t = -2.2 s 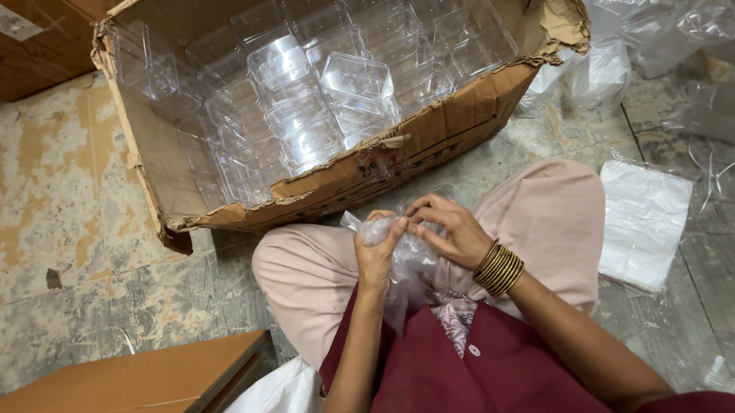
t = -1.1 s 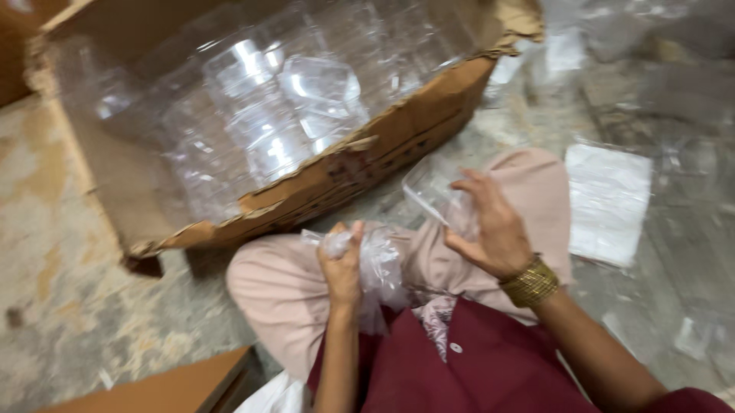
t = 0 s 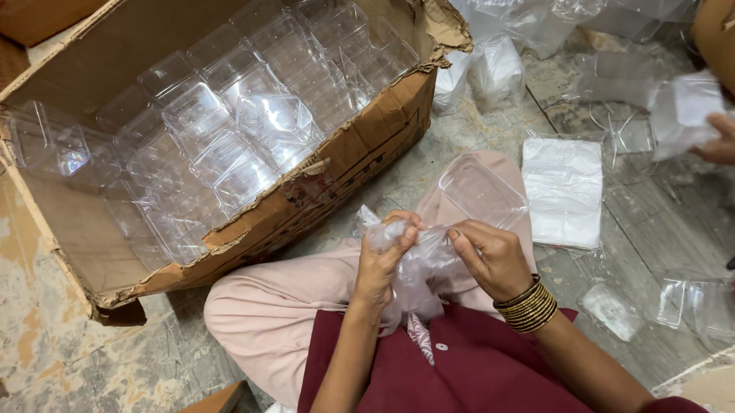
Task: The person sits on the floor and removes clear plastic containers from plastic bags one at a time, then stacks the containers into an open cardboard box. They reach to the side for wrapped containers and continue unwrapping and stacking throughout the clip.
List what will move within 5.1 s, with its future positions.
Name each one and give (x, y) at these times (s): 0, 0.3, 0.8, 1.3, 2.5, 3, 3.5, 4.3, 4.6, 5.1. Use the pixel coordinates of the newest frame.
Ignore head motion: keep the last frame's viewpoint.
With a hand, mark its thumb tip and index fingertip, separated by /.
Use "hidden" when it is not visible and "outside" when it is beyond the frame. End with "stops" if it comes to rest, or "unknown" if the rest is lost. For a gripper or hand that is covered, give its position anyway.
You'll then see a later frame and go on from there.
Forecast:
bunch of crumpled clear plastic bags: (411, 266) (420, 285) (390, 217) (390, 236) (391, 246) (353, 266) (325, 299) (371, 296) (365, 295) (372, 294)
clear plastic container: (482, 192) (482, 192) (480, 194) (462, 207) (434, 222) (512, 116) hidden hidden hidden hidden
thin translucent plastic bag: (439, 247) (465, 257) (471, 241) (458, 231) (432, 240) (511, 121) hidden hidden hidden hidden
clear plastic container: hidden hidden hidden hidden hidden hidden (378, 227) (357, 229) (342, 229) (357, 229)
left hand: (415, 231)/(418, 231) (434, 251)/(428, 258) (463, 218)/(487, 162) (443, 198)/(444, 176) (406, 205)/(416, 203) (349, 235)/(351, 225) (300, 262)/(300, 259) (348, 235)/(340, 214) (320, 241)/(336, 218) (325, 239)/(336, 213)
right hand: (452, 235)/(448, 233) (511, 219)/(493, 229) (501, 247)/(514, 213) (507, 216)/(495, 177) (470, 226)/(462, 191) (572, 87)/(560, 100) (426, 127)/(431, 117) (371, 245)/(368, 214) (391, 208)/(385, 207) (372, 253)/(381, 221)

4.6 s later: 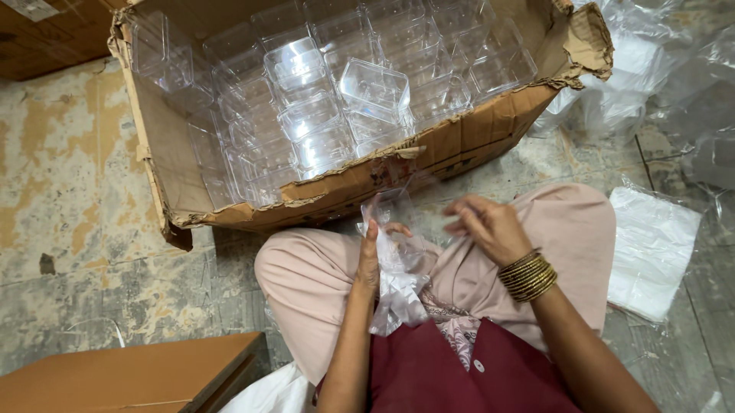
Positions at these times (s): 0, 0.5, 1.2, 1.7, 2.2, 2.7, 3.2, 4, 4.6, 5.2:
bunch of crumpled clear plastic bags: (397, 287) (406, 288) (411, 289) stops
clear plastic container: (394, 216) (410, 221) (412, 229) (409, 232) (414, 229) (412, 233) (414, 235) stops
left hand: (372, 220)/(388, 204) (379, 220)/(392, 199) (394, 223)/(401, 202) (392, 222)/(400, 202) (395, 221)/(404, 203) (391, 219)/(403, 204) (404, 222)/(414, 216) (385, 222)/(403, 206) (400, 220)/(410, 211) (411, 228)/(402, 197)
right hand: (454, 211)/(446, 207) (420, 248)/(436, 220) (416, 255)/(424, 194) (416, 256)/(419, 200) (416, 251)/(424, 195) (413, 257)/(419, 203) (416, 256)/(422, 209) (415, 256)/(432, 198) (416, 261)/(419, 201) (422, 254)/(427, 201)

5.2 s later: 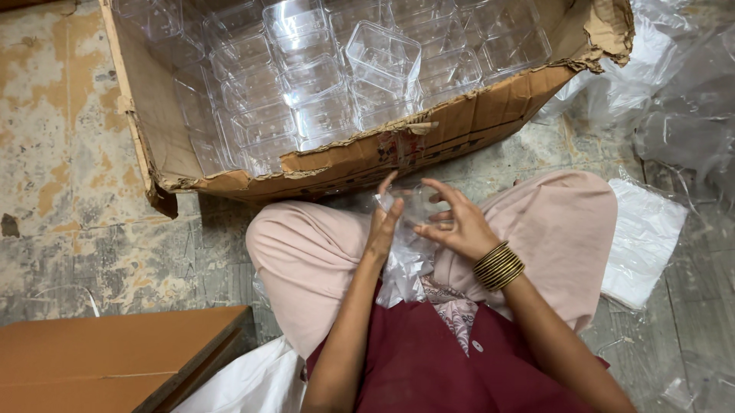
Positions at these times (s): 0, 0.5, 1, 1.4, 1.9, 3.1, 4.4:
bunch of crumpled clear plastic bags: (402, 266) (401, 274) (400, 278) (400, 276) (401, 269) (399, 274) (428, 251)
clear plastic container: (411, 211) (432, 221) (430, 224) (429, 223) (425, 229) (430, 236) (442, 204)
left hand: (405, 207)/(396, 174) (438, 265)/(413, 191) (432, 267)/(413, 196) (429, 268)/(412, 197) (430, 237)/(417, 195) (417, 219)/(419, 202) (443, 201)/(433, 192)
right hand: (415, 234)/(423, 180) (430, 243)/(434, 189) (425, 248)/(431, 194) (424, 246)/(430, 195) (425, 255)/(431, 203) (429, 267)/(435, 208) (355, 99)/(337, 69)

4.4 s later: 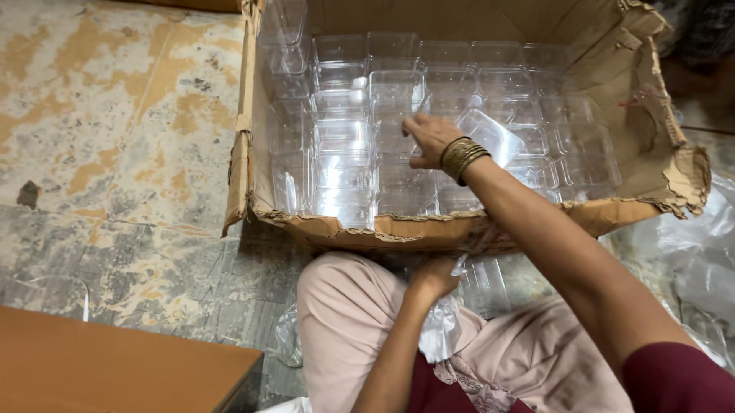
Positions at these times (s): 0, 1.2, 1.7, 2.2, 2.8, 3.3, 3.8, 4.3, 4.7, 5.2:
bunch of crumpled clear plastic bags: (439, 324) (447, 349) (400, 324) (358, 304) (352, 299) (360, 317) (454, 351) (439, 350) (438, 350) (431, 349)
clear plastic container: (394, 98) (398, 101) (432, 110) (583, 384) outside outside (495, 319) (475, 295) (470, 295) (464, 302)
left hand: (465, 277)/(456, 265) (478, 297)/(467, 287) (445, 278)/(445, 281) (391, 264)/(393, 265) (380, 249)/(381, 250) (388, 256)/(391, 258) (479, 313)/(465, 263) (452, 289)/(450, 255) (447, 286)/(448, 258) (455, 286)/(450, 267)
right hand: (414, 163)/(405, 132) (377, 143)/(374, 114) (446, 139)/(455, 122) (555, 395)/(608, 381) outside outside (490, 342)/(519, 307) (471, 333)/(502, 268) (467, 335)/(494, 273) (465, 334)/(484, 286)

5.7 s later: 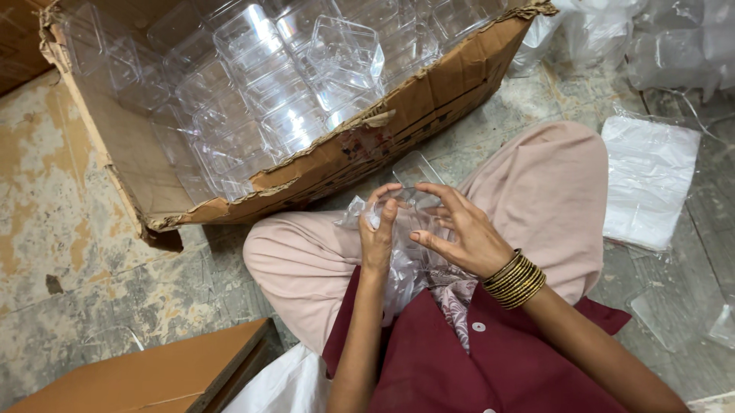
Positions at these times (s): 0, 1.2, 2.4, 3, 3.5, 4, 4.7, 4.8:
bunch of crumpled clear plastic bags: (399, 266) (394, 269) (393, 264) (393, 262) (392, 263) (391, 248) (411, 244) (405, 246)
clear plastic container: (410, 215) (408, 219) (402, 222) (404, 219) (409, 213) (417, 171) (427, 173) (427, 173)
clear plastic container: (347, 49) (347, 49) (347, 49) (347, 49) (347, 49) (347, 49) (328, 42) (310, 11)
left hand: (394, 202)/(398, 187) (400, 207)/(395, 191) (402, 217)/(392, 194) (396, 213)/(390, 193) (394, 206)/(390, 187) (412, 174)/(397, 194) (422, 180)/(425, 187) (417, 181)/(420, 189)
right hand: (414, 239)/(419, 185) (413, 250)/(414, 198) (420, 259)/(417, 209) (416, 254)/(412, 202) (419, 242)/(422, 191) (428, 177)/(447, 166) (368, 67)/(364, 17) (352, 47)/outside

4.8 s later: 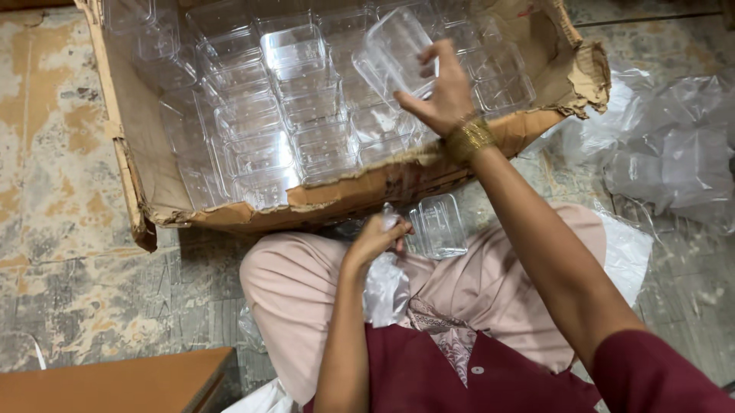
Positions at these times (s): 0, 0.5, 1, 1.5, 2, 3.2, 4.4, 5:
bunch of crumpled clear plastic bags: (385, 287) (385, 298) (393, 300) (387, 300) (351, 288) (432, 312) (425, 310) (422, 314)
clear plastic container: (399, 55) (388, 239) (397, 245) (362, 248) hidden (529, 270) (446, 266) (445, 265)
left hand: (409, 225)/(409, 233) (380, 246)/(361, 197) (368, 244)/(368, 207) (318, 235)/(360, 208) (342, 242)/(347, 247) (448, 284)/(436, 242) (415, 260)/(407, 216) (412, 255)/(415, 222)
right hand: (393, 91)/(421, 50) (426, 261)/(432, 242) (418, 264)/(437, 224) (440, 261)/(455, 217) (548, 291)/(591, 275) (544, 298)/(572, 283) (448, 294)/(474, 231) (446, 303)/(460, 235)

